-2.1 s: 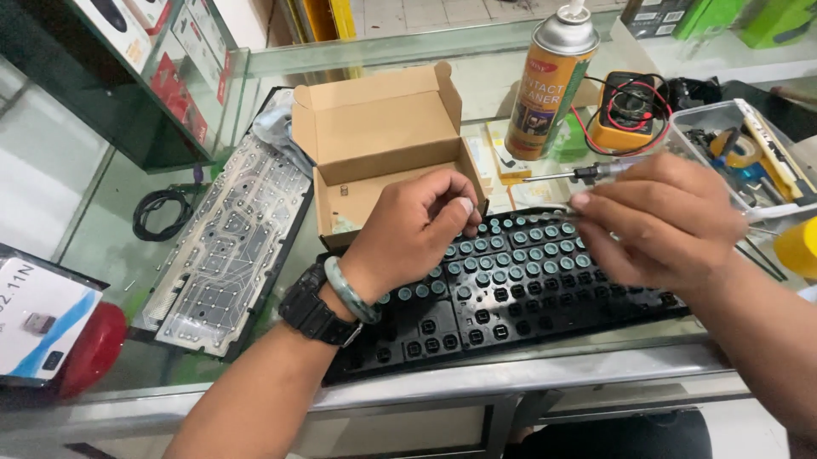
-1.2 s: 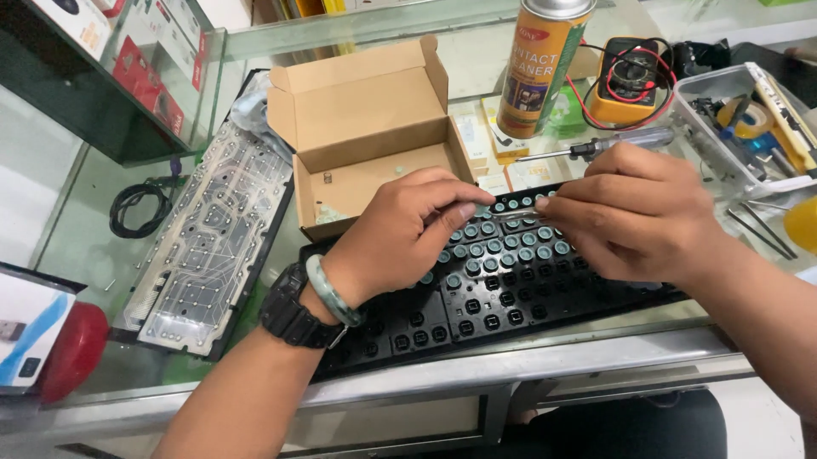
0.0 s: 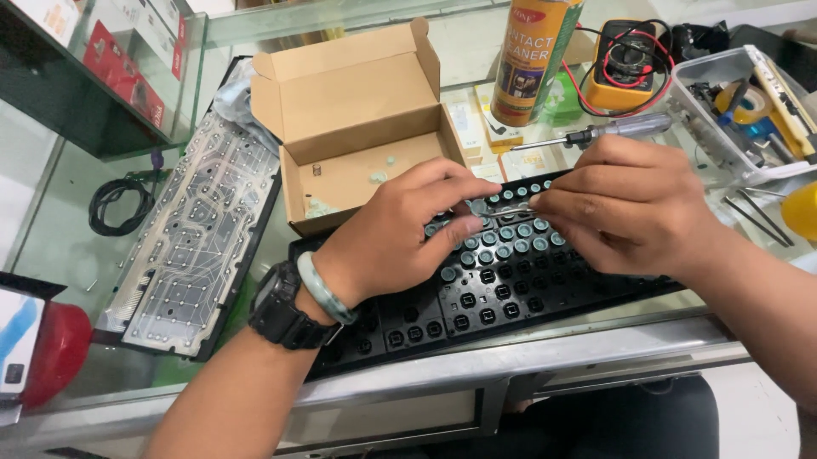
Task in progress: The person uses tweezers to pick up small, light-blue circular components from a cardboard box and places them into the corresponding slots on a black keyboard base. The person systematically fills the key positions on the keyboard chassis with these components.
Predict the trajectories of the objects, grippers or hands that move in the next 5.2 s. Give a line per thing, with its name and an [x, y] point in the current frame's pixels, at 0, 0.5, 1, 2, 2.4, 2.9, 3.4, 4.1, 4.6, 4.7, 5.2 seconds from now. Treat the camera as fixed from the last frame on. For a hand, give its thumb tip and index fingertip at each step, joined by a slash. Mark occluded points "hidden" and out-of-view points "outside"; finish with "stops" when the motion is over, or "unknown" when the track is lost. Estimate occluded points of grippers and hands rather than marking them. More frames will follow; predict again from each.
metal tweezers: [518, 210] [518, 220] [522, 219] [520, 226] [527, 215] [712, 194] [726, 231] [720, 228] [726, 150] [704, 109] [587, 164]
light-blue rubber dome: [477, 207] hidden hidden [476, 231] [482, 218] [667, 199] [677, 223] [669, 219] stops
left hand: [477, 220]/[499, 192] [474, 222]/[474, 223] [469, 230]/[469, 233] [475, 236]/[468, 236] [457, 214]/[461, 205] [419, 196]/[397, 194] [369, 183]/[368, 162] [380, 193]/[375, 170] [358, 165]/[376, 151] [362, 151]/[386, 146] [393, 164]/[388, 183]
right hand: [537, 211]/[536, 205] [538, 214]/[533, 212] [537, 214]/[537, 208] [546, 223]/[536, 221] [546, 213]/[543, 208] [718, 201]/[728, 195] [736, 233]/[739, 229] [733, 232]/[734, 229] [726, 147]/[737, 134] [702, 99]/[714, 89] [592, 165]/[598, 149]

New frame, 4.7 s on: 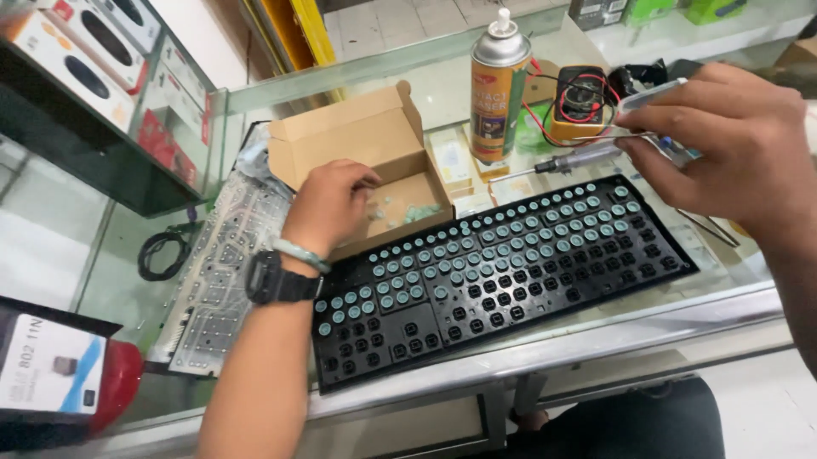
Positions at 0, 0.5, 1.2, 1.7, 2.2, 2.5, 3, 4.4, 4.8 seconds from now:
metal tweezers: [615, 136] [534, 185] [526, 189] [527, 189] [522, 203] [510, 215] [498, 237] [673, 191] [684, 225]
light-blue rubber dome: hidden hidden hidden hidden hidden [438, 221] [467, 245] [630, 184] [645, 213]
left hand: [360, 188]/[380, 183] [387, 197]/[384, 213] [404, 204]/[406, 193] [414, 211]/[401, 212] [418, 209]/[422, 209] [434, 215]/[442, 215] [456, 242]/[455, 250] [356, 191]/[354, 219] [369, 213]/[361, 221]
right hand: [612, 130]/[620, 122] [538, 186]/[540, 173] [530, 194]/[530, 180] [532, 195]/[532, 182] [529, 209]/[523, 193] [521, 220]/[514, 210] [524, 243]/[506, 231] [678, 198]/[684, 192] [695, 230]/[697, 230]

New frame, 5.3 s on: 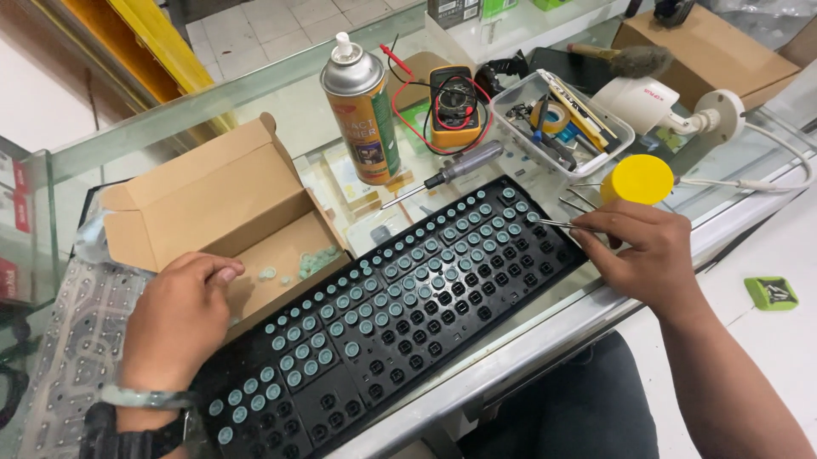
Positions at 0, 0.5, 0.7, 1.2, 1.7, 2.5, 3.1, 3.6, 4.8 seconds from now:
left hand: [223, 276]/[239, 275] [230, 290]/[246, 291] [252, 282]/[229, 299] [256, 282]/[231, 302] [259, 281]/[231, 303] stops

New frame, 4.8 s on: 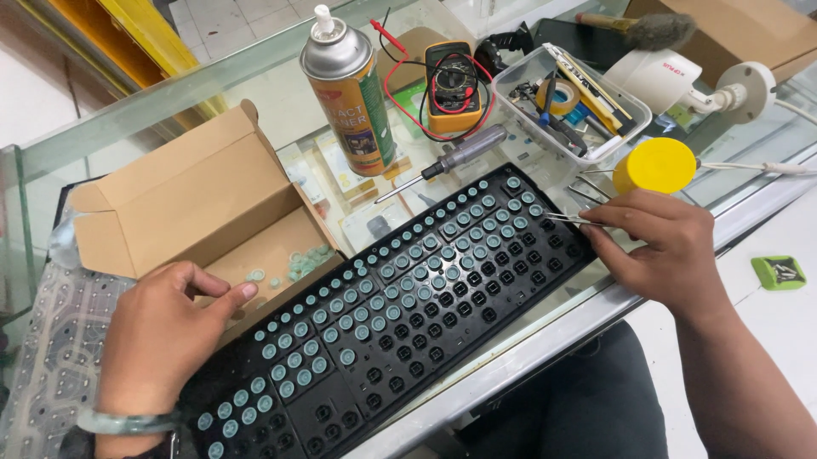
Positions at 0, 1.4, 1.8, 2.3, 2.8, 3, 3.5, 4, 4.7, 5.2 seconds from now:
metal tweezers: [576, 221] [575, 220] [576, 219] [578, 215] [581, 212] [581, 213] [600, 196] [517, 208] [295, 239] [316, 282]
left hand: [249, 290]/[220, 311] [248, 291]/[225, 306] [249, 292]/[225, 307] [249, 283]/[237, 298] [250, 282]/[238, 298] [251, 281]/[240, 295] [218, 277]/[229, 254] [244, 274]/[256, 276] [222, 277]/[202, 222] [261, 288]/[239, 231]
right hand: [585, 227]/[585, 219] [584, 228]/[585, 220] [584, 226]/[584, 219] [590, 223]/[592, 214] [592, 219]/[596, 213] [590, 221]/[592, 213] [611, 208]/[615, 196] unknown

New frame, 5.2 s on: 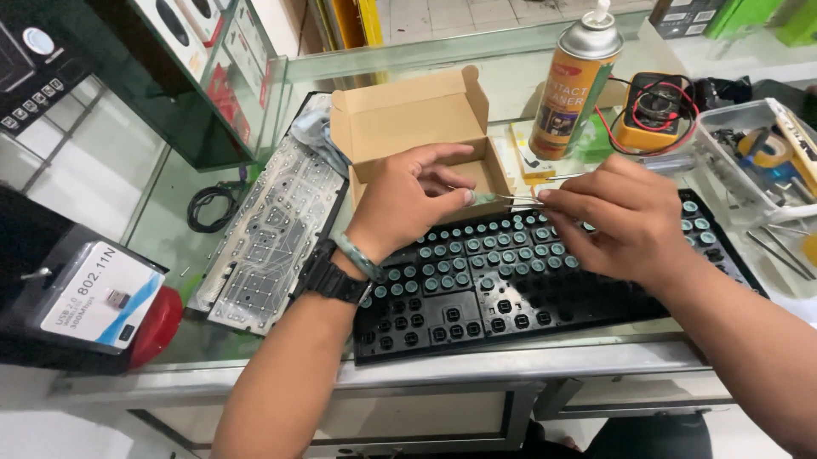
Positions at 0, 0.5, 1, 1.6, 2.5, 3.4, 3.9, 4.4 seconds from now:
metal tweezers: [530, 201] [514, 217] [518, 211] [520, 213] [503, 239] [404, 309] [398, 310] [396, 309]
light-blue rubber dome: [472, 196] [473, 203] [473, 199] [485, 207] [466, 235] [377, 306] stops
left hand: [471, 197]/[473, 150] [472, 200]/[477, 176] [462, 193]/[480, 151] [474, 201]/[494, 166] [426, 168]/[433, 146] [428, 198]/[430, 176] [430, 201]/[433, 177] [431, 202]/[432, 183]
right hand: [546, 207]/[542, 199] [528, 225]/[526, 217] [534, 213]/[527, 211] [532, 212]/[529, 214] [512, 241]/[512, 241] [416, 312]/[411, 308] [408, 310]/[403, 308] [406, 310]/[404, 308]

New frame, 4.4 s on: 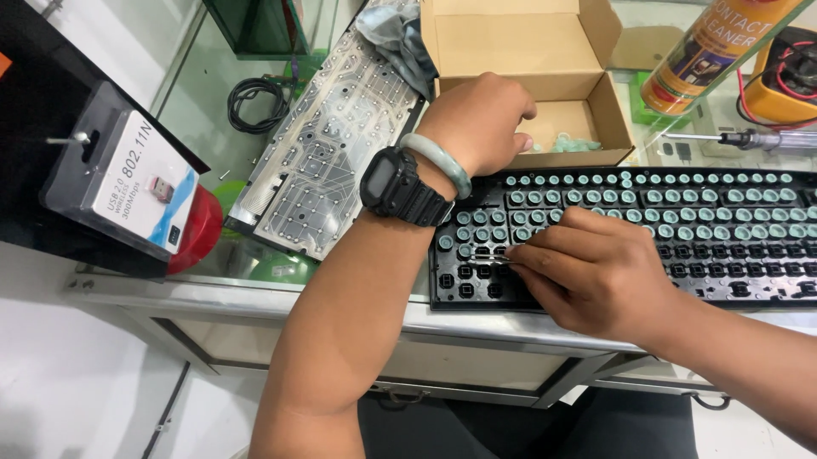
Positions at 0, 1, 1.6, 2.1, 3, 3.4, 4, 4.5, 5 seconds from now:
metal tweezers: [498, 258] [498, 260] [498, 259] [500, 260] [508, 257] [506, 256] [504, 259] [503, 260] [598, 205]
left hand: [526, 141]/[527, 118] [525, 142]/[527, 116] [525, 144]/[527, 114] [522, 140]/[526, 112] [502, 117]/[515, 116] [508, 121]/[520, 108] [509, 122]/[520, 109] [511, 127]/[521, 107] [475, 103]/[503, 94]
right hand: [511, 261]/[507, 257] [513, 262]/[508, 258] [516, 263]/[508, 258] [513, 266]/[509, 257] [526, 259]/[522, 254] [524, 258]/[516, 253] [521, 262]/[516, 256] [518, 263]/[514, 256] [606, 209]/[609, 200]

